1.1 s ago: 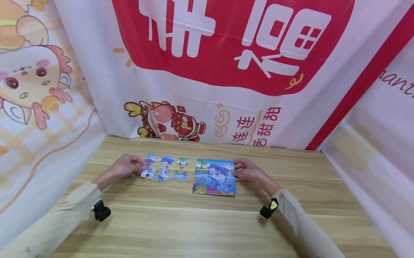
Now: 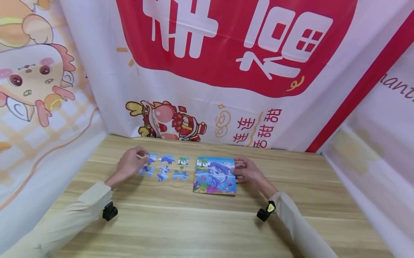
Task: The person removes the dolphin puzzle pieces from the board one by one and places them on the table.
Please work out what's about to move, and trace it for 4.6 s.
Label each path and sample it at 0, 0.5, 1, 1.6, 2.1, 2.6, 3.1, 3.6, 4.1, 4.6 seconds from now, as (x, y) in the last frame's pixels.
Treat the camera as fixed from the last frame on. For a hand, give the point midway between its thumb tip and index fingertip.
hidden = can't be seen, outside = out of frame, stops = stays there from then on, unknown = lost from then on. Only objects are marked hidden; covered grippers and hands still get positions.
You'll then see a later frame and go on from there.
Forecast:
green and orange corner puzzle piece: (201, 187) (201, 187) (200, 186) (202, 186) (200, 186) (198, 184) (176, 191) (172, 193) (175, 192) (176, 192)
left hand: (147, 155) (182, 158) (202, 179) (203, 181) (201, 176) (196, 171) (175, 182) (170, 186) (172, 191) (174, 191)
right hand: (230, 165) (231, 167) (229, 168) (222, 171) stops

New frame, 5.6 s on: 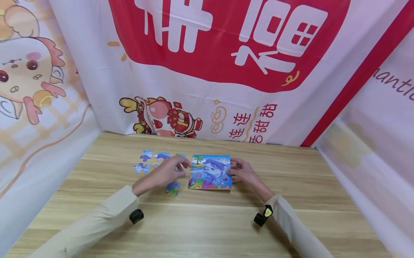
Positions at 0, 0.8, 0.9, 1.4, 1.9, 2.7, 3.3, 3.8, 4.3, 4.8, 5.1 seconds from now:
purple and blue puzzle piece: (208, 183) (208, 183) (208, 183) (209, 183) (209, 182) (201, 171) (166, 171) (155, 181) (154, 185) stops
left hand: (187, 170) (203, 178) (203, 179) (203, 180) (203, 178) (195, 162) (163, 164) (149, 176) (147, 180) (147, 179) (154, 170)

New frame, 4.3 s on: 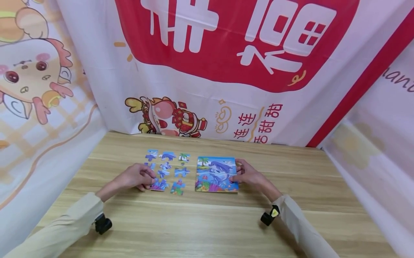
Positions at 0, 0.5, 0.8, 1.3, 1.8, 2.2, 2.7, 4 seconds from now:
blue corner puzzle piece with red fish: (231, 186) (231, 186) (231, 186) (231, 186) (231, 186) (231, 185) (231, 185) (197, 173)
left hand: (152, 179) (153, 179) (159, 170) (189, 162) (218, 173) (224, 181) (224, 183) (191, 166)

